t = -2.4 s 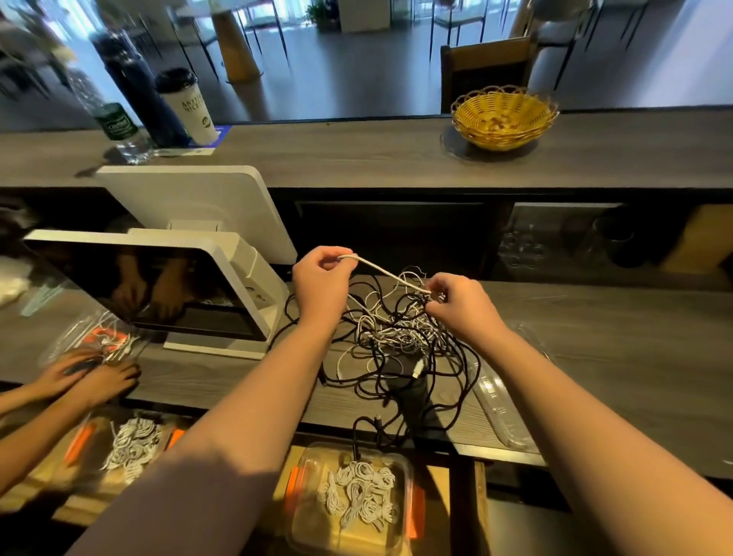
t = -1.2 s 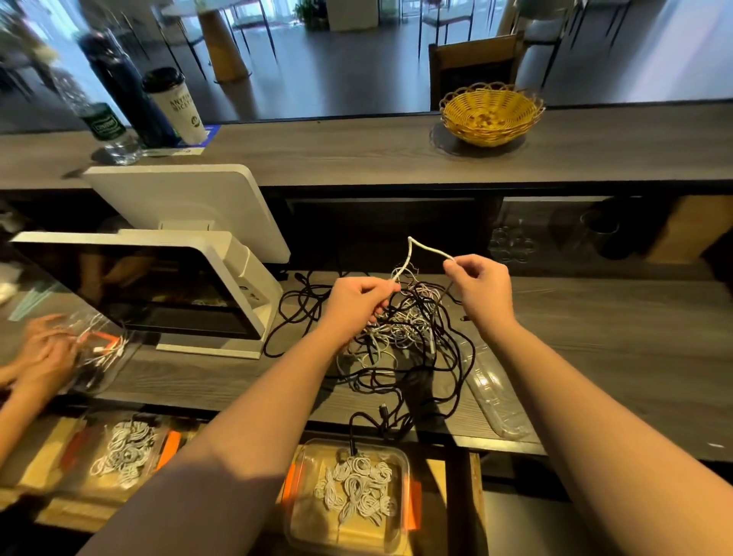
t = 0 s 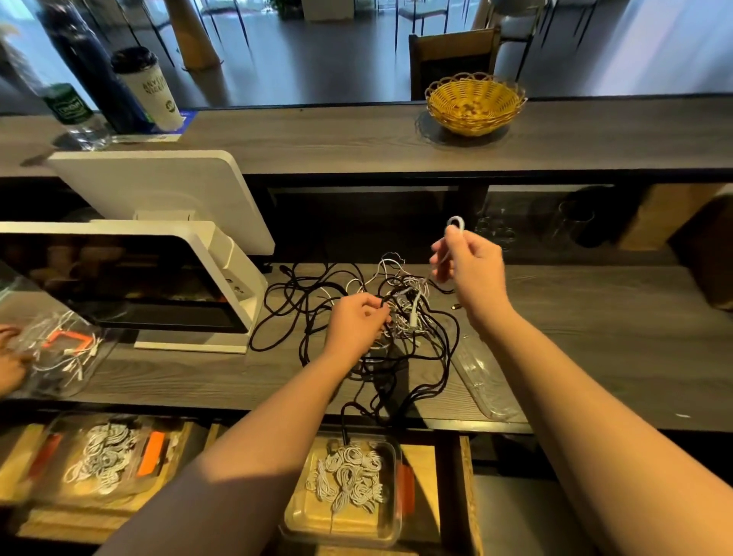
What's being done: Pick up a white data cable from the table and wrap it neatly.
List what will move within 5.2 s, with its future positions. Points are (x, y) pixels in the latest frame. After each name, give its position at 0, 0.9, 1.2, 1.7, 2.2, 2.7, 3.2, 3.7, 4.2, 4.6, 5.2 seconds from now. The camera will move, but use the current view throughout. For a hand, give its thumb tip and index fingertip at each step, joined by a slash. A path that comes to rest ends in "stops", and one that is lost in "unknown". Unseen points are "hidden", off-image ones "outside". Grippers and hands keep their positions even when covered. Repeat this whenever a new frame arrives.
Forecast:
white data cable: (455, 222) (390, 327) (378, 354) (369, 357) (349, 357) (310, 361) (310, 378) (325, 401) (325, 409) (349, 392) (335, 359)
left hand: (386, 308)/(387, 308) (385, 321)/(389, 353) (359, 320)/(371, 350) (346, 338)/(391, 342) (356, 361)/(366, 324) (290, 325)/(340, 345) (287, 336)/(318, 343) (319, 344)/(350, 368) (350, 362)/(366, 413) (352, 412)/(365, 435) (306, 312)/(348, 303)
right hand: (449, 230)/(431, 250) (399, 319)/(408, 290) (392, 349)/(399, 384) (381, 377)/(385, 405) (382, 372)/(375, 396) (338, 398)/(363, 426) (329, 428)/(329, 429) (314, 438)/(319, 455) (327, 397)/(371, 398) (373, 379)/(387, 372) (366, 377)/(367, 400)

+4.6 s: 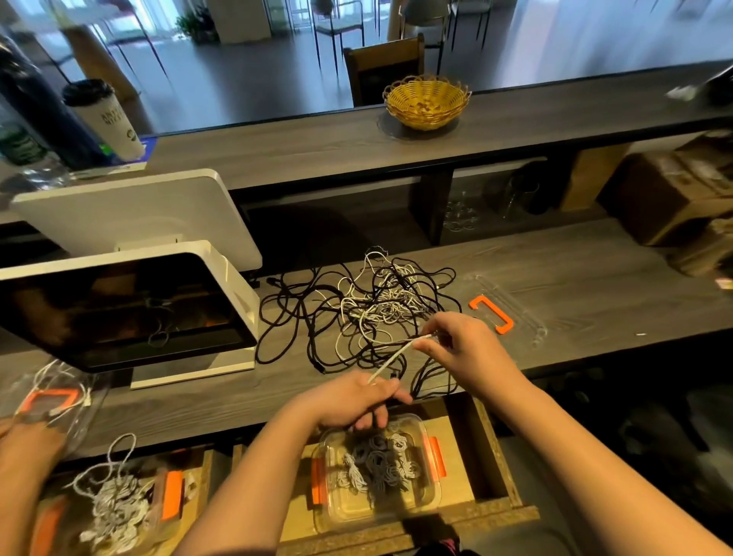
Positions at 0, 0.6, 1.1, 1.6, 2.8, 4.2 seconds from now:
white data cable: (389, 361) (374, 332) (351, 322) (365, 325) (394, 310) (354, 330)
left hand: (397, 377)/(410, 397) (340, 295)/(374, 281) (314, 287)/(349, 270) (347, 275)/(383, 275) (417, 311)/(430, 338) (320, 310)/(336, 290)
right hand: (410, 343)/(419, 335) (407, 340)/(410, 362) (392, 353)/(378, 342) (369, 371)/(367, 372) (397, 293)/(409, 292) (429, 286)/(433, 298)

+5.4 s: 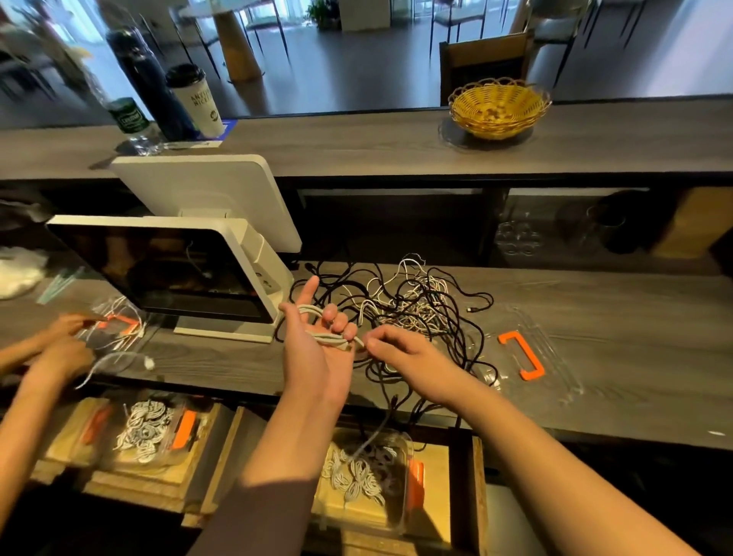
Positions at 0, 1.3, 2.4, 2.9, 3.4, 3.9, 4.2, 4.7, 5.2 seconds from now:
white data cable: (323, 331) (374, 357) (345, 388) (364, 389) (385, 364) (378, 364) (379, 368) (382, 367) (360, 338)
left hand: (284, 299)/(320, 277) (398, 357)/(420, 389) (332, 311)/(368, 337) (382, 357)/(391, 378) (355, 325)/(407, 326) (378, 341)/(398, 352) (371, 341)/(386, 360) (394, 336)/(381, 381) (348, 305)/(363, 339)
right hand: (364, 342)/(356, 349) (382, 319)/(390, 318) (347, 389)/(357, 407) (380, 355)/(403, 374) (356, 400)/(358, 396) (365, 409)/(368, 404) (365, 404)/(367, 402) (362, 398)/(367, 396) (364, 382)/(360, 378)

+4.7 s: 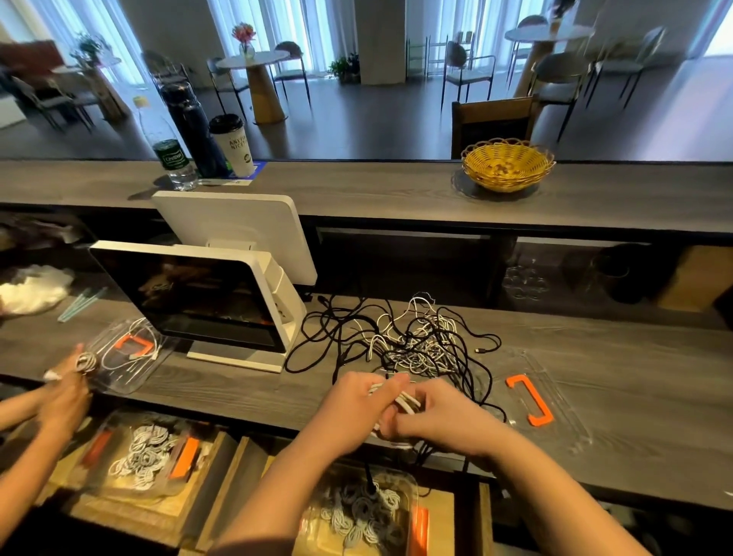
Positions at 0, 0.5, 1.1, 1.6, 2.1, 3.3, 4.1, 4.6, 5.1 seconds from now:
white data cable: (399, 400) (378, 371) (383, 372) (405, 376) (402, 370) (388, 391) (390, 397) (392, 409) (408, 424)
left hand: (410, 371)/(396, 414) (368, 339)/(382, 372) (378, 343)/(372, 383) (405, 350)/(399, 402) (406, 370)/(411, 372) (382, 393)/(378, 378) (388, 402)/(388, 389) (388, 400)/(392, 402) (408, 409)/(408, 445)
right hand: (379, 429)/(383, 428) (381, 414)/(378, 410) (386, 398)/(384, 378) (402, 362)/(404, 376) (418, 352)/(417, 362) (386, 400)/(393, 388) (401, 393)/(395, 387) (401, 409)/(389, 407) (415, 427)/(405, 425)

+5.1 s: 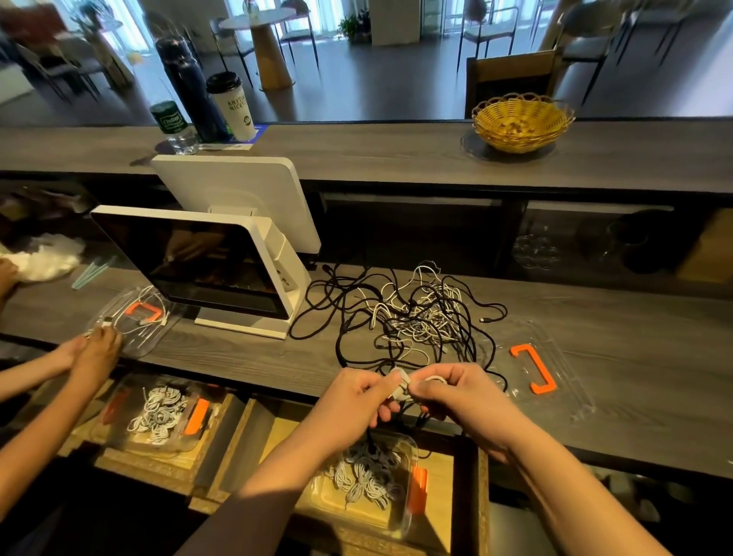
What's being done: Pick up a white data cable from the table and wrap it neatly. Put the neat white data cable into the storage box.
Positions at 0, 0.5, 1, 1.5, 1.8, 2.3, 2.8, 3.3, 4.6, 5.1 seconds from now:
white data cable: (403, 385) (403, 391) (400, 392) (375, 387) (362, 430) (371, 450) hidden hidden hidden hidden
black data cable: hidden hidden hidden hidden hidden hidden (443, 297) (432, 293) (432, 191) (439, 187)
left hand: (404, 371)/(403, 406) (408, 388)/(395, 411) (394, 389)/(392, 414) (365, 383)/(361, 375) (361, 432)/(360, 421) (368, 426)/(363, 412) (413, 294)/(418, 292) (426, 290)/(434, 293) (430, 209)/(432, 211) (409, 209)/(416, 211)
right hand: (410, 389)/(400, 387) (410, 394)/(401, 393) (408, 390)/(398, 390) (385, 384)/(372, 383) (370, 430)/(376, 426) (396, 446)/(396, 451) (465, 277)/(458, 280) (435, 290)/(441, 294) (449, 153)/(432, 169) (494, 184)/(477, 192)

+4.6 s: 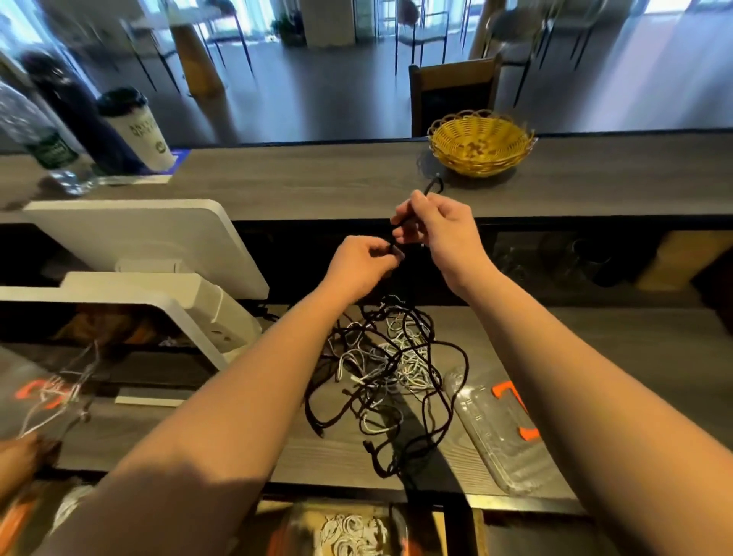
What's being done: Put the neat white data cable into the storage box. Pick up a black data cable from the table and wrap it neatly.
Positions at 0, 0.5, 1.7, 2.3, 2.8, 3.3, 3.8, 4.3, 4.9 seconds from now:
black data cable: (399, 238) (405, 231) (394, 221) (358, 198) (368, 197) (359, 267) (361, 449) (365, 465) (350, 471)
left hand: (398, 258)/(399, 258) (372, 260)/(380, 261) (341, 250)/(340, 273) (353, 192)/(337, 237) (299, 260)/(301, 283) (298, 289)/(319, 306) (310, 404)/(326, 450) (321, 443)/(351, 412) (314, 436)/(384, 428)
right hand: (416, 196)/(397, 215) (468, 224)/(449, 233) (423, 220)/(420, 241) (350, 198)/(353, 220) (425, 158)/(416, 187) (419, 278)/(440, 232) (379, 438)/(381, 455) (388, 490)/(387, 508) (382, 491)/(374, 526)

